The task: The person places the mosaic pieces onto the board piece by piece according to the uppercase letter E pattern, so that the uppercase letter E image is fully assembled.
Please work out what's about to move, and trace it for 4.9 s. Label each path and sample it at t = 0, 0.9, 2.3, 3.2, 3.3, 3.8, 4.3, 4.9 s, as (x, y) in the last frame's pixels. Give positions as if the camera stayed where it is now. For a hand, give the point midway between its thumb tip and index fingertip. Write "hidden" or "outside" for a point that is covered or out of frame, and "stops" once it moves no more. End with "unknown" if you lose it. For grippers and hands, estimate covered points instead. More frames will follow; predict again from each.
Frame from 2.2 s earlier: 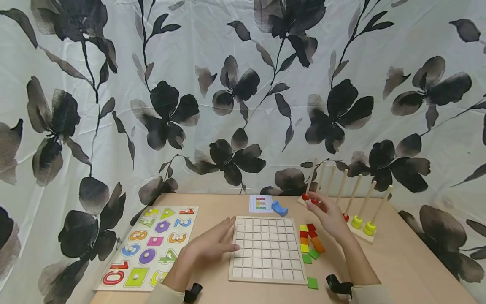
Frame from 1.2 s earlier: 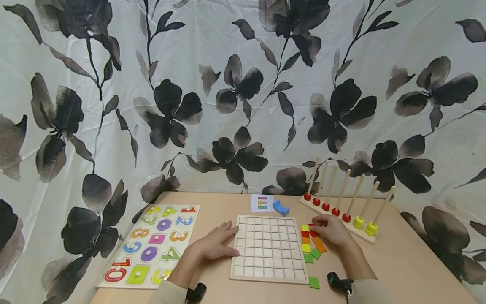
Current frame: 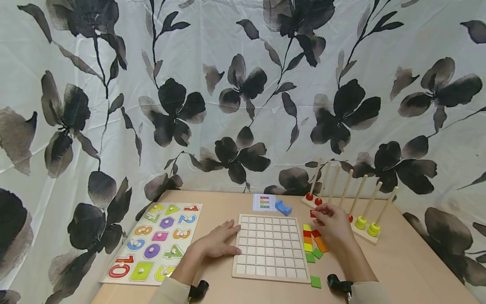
red square mosaic tile: (313, 215) (284, 209) (261, 224) stops
right hand: (314, 213) (283, 210) (258, 226) (258, 229) (258, 229) (266, 216) (278, 214) (299, 212)

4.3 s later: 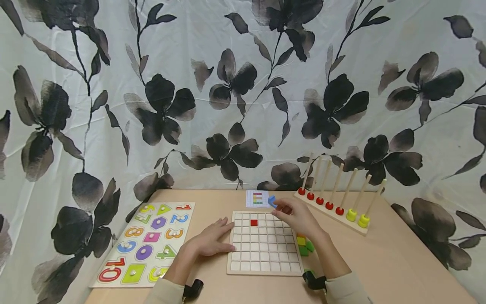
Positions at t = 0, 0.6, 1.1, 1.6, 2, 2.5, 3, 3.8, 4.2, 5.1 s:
red square mosaic tile: (308, 228) (308, 228) (308, 228) (308, 227) (308, 227) (308, 227) (307, 226) (306, 222) (300, 215) (275, 208)
right hand: (271, 210) (292, 207) (302, 215) (305, 227) (306, 229) (306, 228) (306, 228) (306, 221) (300, 215) (273, 211)

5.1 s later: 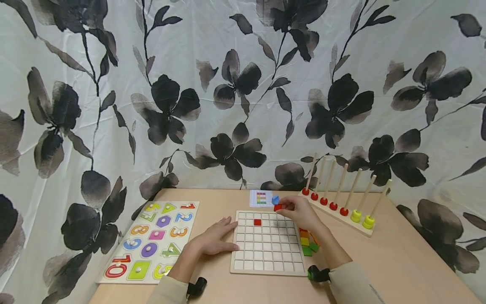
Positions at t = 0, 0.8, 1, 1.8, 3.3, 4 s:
red square mosaic tile: (278, 208) (268, 219) (268, 219) (265, 221) stops
right hand: (277, 211) (266, 221) (266, 222) (264, 224) (287, 210) (300, 215)

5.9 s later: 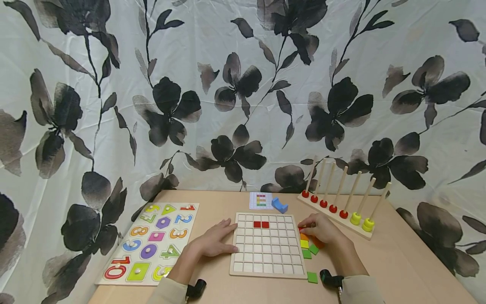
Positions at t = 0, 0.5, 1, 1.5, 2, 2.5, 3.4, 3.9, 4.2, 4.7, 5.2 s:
red square mosaic tile: (302, 230) (302, 230) (302, 229) (302, 229) (301, 229) (303, 224) (286, 211) (277, 217) (275, 221) stops
right hand: (299, 229) (299, 229) (299, 230) (299, 231) (298, 230) (300, 223) (286, 213) (276, 220) (273, 223) stops

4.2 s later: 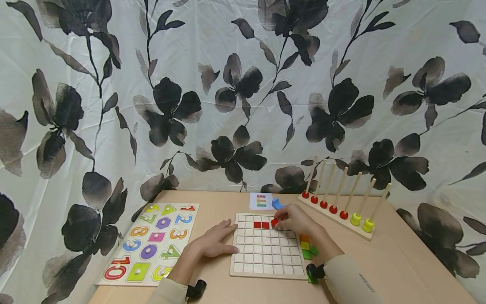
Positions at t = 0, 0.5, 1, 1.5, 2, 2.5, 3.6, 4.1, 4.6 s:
right hand: (273, 223) (272, 225) (273, 226) (273, 228) (273, 228) (278, 217) (298, 216) (301, 223) (302, 226)

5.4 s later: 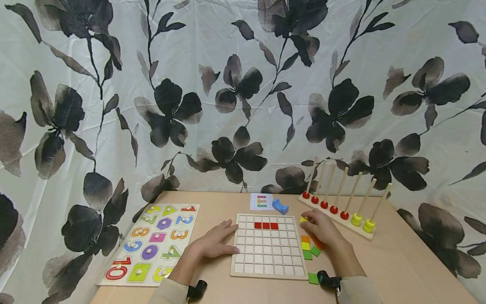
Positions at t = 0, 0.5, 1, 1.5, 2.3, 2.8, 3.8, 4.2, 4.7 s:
yellow square mosaic tile: (303, 220) (297, 213) (284, 213) (270, 218) (261, 227) (258, 231) stops
right hand: (300, 221) (294, 214) (280, 216) (267, 221) (256, 231) (254, 235) (254, 235) (253, 236) (259, 226)

